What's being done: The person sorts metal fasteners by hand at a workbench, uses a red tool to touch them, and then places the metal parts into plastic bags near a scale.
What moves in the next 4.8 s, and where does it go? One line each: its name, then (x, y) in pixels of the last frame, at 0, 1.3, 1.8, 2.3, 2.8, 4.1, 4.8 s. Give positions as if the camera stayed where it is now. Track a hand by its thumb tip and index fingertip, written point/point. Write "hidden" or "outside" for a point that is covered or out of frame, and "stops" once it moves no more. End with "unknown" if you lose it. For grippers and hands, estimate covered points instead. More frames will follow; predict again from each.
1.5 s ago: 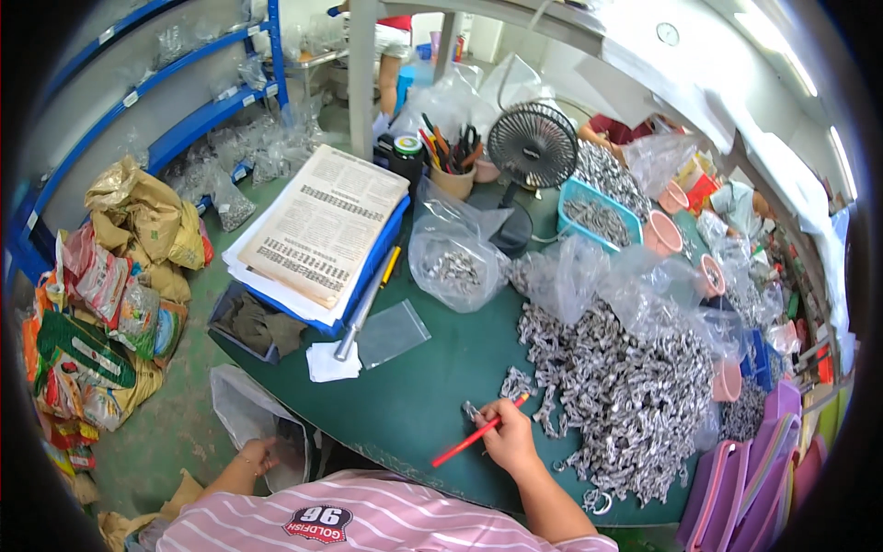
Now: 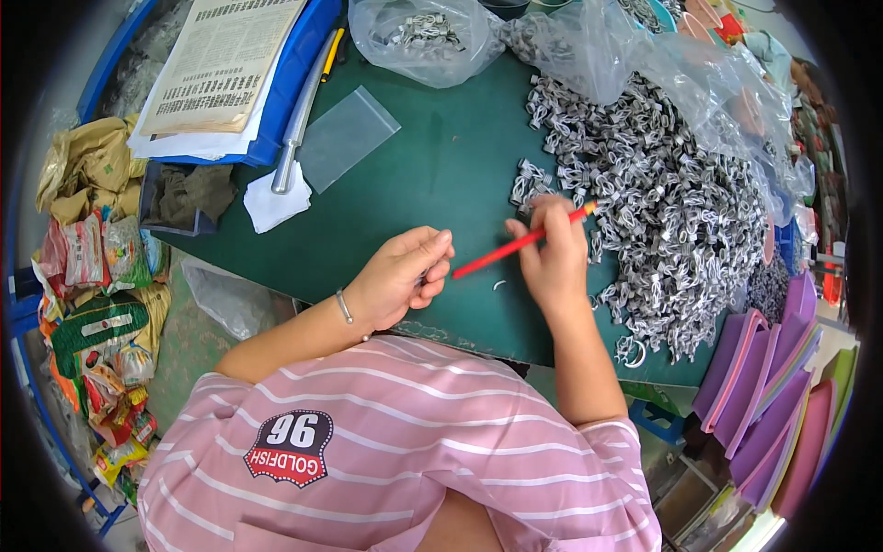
red pencil: (524, 240) (544, 238) (515, 216) stops
handful of metal fasteners: (421, 279) (351, 260) hidden hidden hidden hidden hidden
left hand: (441, 234)/(451, 256) (355, 232)/(368, 230) (243, 313)/(248, 312) (268, 348)/(250, 345) (310, 266)/(296, 249) (363, 264)/(366, 256) (359, 259)/(355, 250)
right hand: (515, 228)/(537, 228) (543, 219)/(559, 219) (589, 390)/(593, 374) unknown

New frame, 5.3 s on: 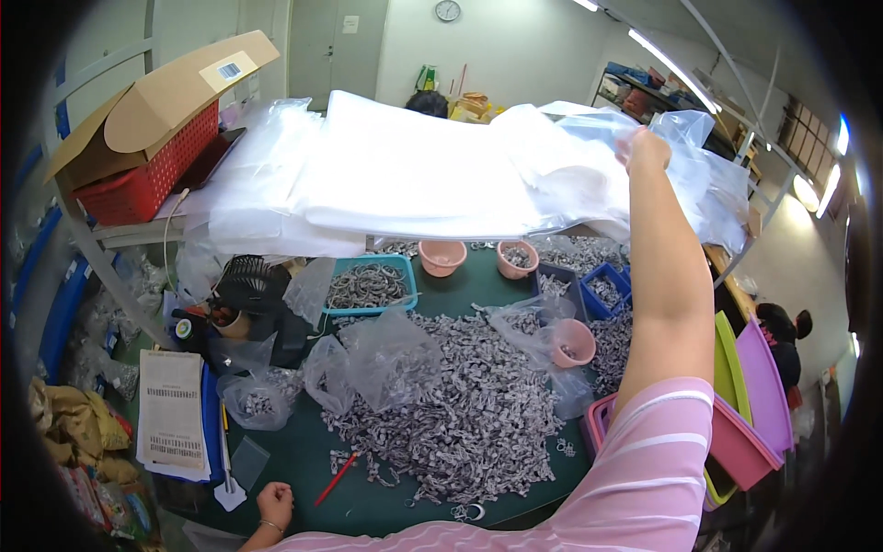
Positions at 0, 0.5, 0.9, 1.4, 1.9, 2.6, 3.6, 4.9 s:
empty clear plastic bag: (607, 131) (305, 376) (283, 465) (214, 528) hidden hidden (74, 328) (107, 214)
large empty clear plastic bag: hidden hidden (598, 121) (238, 536) hidden hidden (73, 340) (104, 220)
left hand: (288, 490)/(288, 490) (299, 386)/(312, 366) (267, 481)/(265, 467) outside/(274, 533) unknown
right hand: (644, 126)/(634, 132) (443, 217)/(433, 196) (632, 128)/(641, 135) outside unknown

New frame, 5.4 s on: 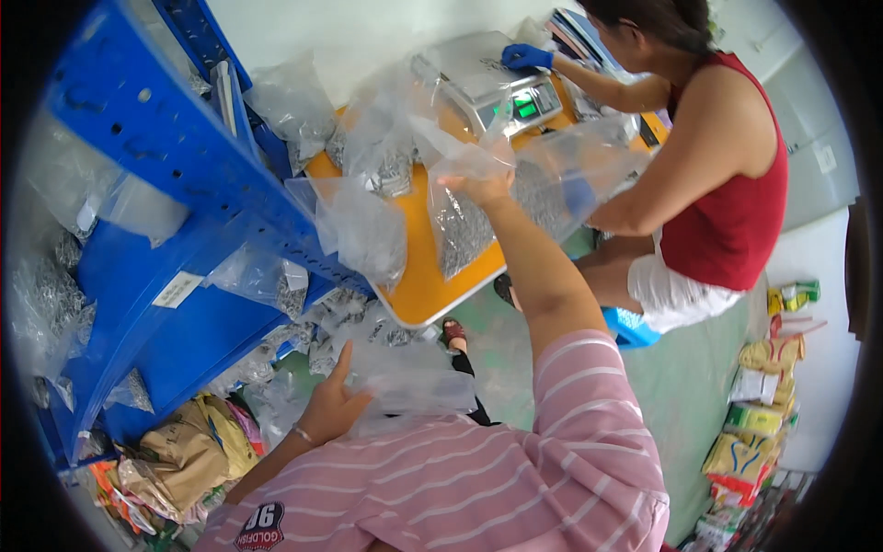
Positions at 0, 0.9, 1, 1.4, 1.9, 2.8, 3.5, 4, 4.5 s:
empty clear plastic bag: (400, 375) (351, 243) (385, 228) (415, 224) (459, 293) (456, 295) (464, 277) (450, 285) (438, 276)
large empty clear plastic bag: (407, 386) (357, 256) (386, 241) (423, 234) hidden hidden (477, 279) (456, 271) (446, 278)
clear bag of small metal parts: (461, 214) (493, 194) (497, 202) (483, 243) (487, 211) (469, 231) (459, 231) (451, 226) (452, 209)
left hand: (371, 395)/(348, 345) (324, 268)/(315, 254) (374, 236)/(351, 220) (444, 230)/(437, 181) (481, 256)/(469, 251) (444, 251)/(419, 239) (431, 230)/(444, 230) (426, 241)/(434, 243) (432, 231)/(416, 181)
right hand: (445, 179)/(466, 150) (526, 188)/(515, 181) (535, 205)/(526, 194) (448, 254)/(439, 237) (492, 172)/(476, 163) (518, 242)/(498, 210) (491, 213)/(494, 211) (495, 273)/(505, 242) (436, 212)/(432, 200)

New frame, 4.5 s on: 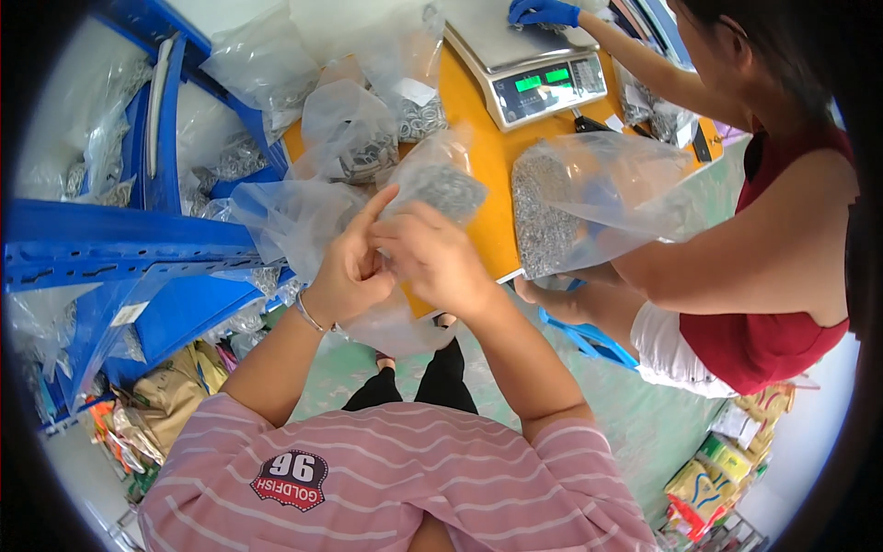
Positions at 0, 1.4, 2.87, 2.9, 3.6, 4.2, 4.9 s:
empty clear plastic bag: (393, 320) (395, 311) (317, 293) (323, 288) (388, 317) (398, 308) (393, 327)
large empty clear plastic bag: (403, 324) (434, 273) (472, 145) (483, 145) (467, 90) (469, 81) (317, 46)
left hand: (395, 262)/(387, 190) (451, 198)/(459, 164) (303, 149)/(325, 151) (323, 185)/(339, 188) (405, 233)/(399, 248) (400, 236)/(396, 250) (380, 253)/(383, 268)
right hand: (400, 243)/(394, 230) (487, 214)/(509, 172) (635, 162)/(626, 155) (611, 179)/(613, 163) (521, 110)/(499, 127) (553, 135)/(533, 154) (461, 223)/(462, 204)

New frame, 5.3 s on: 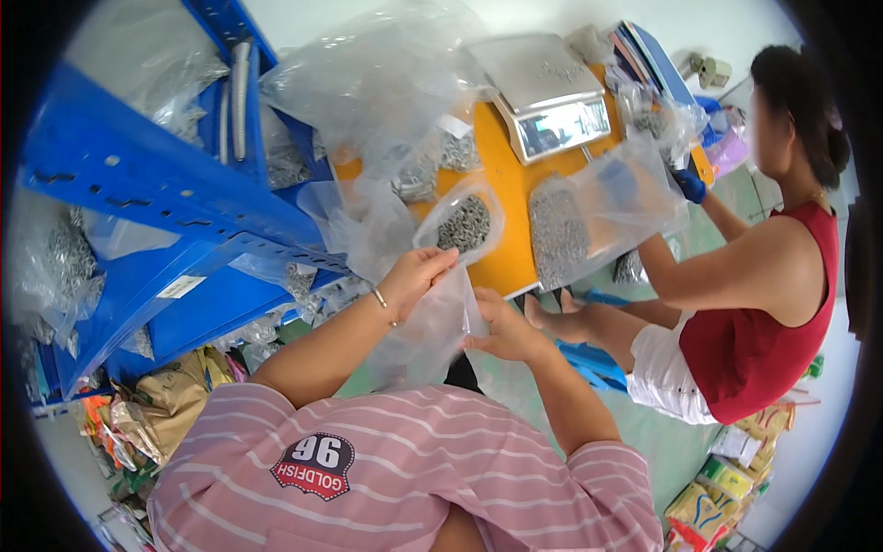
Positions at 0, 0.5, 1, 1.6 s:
empty clear plastic bag: (428, 324) (455, 323) (452, 318) (461, 324)
left hand: (451, 253)/(454, 268) (443, 324)/(447, 311) (441, 325)/(434, 328) (440, 337)/(433, 337)
right hand: (465, 345)/(459, 312) (498, 183)/(503, 177) (499, 170)/(500, 165) (497, 195)/(500, 187)

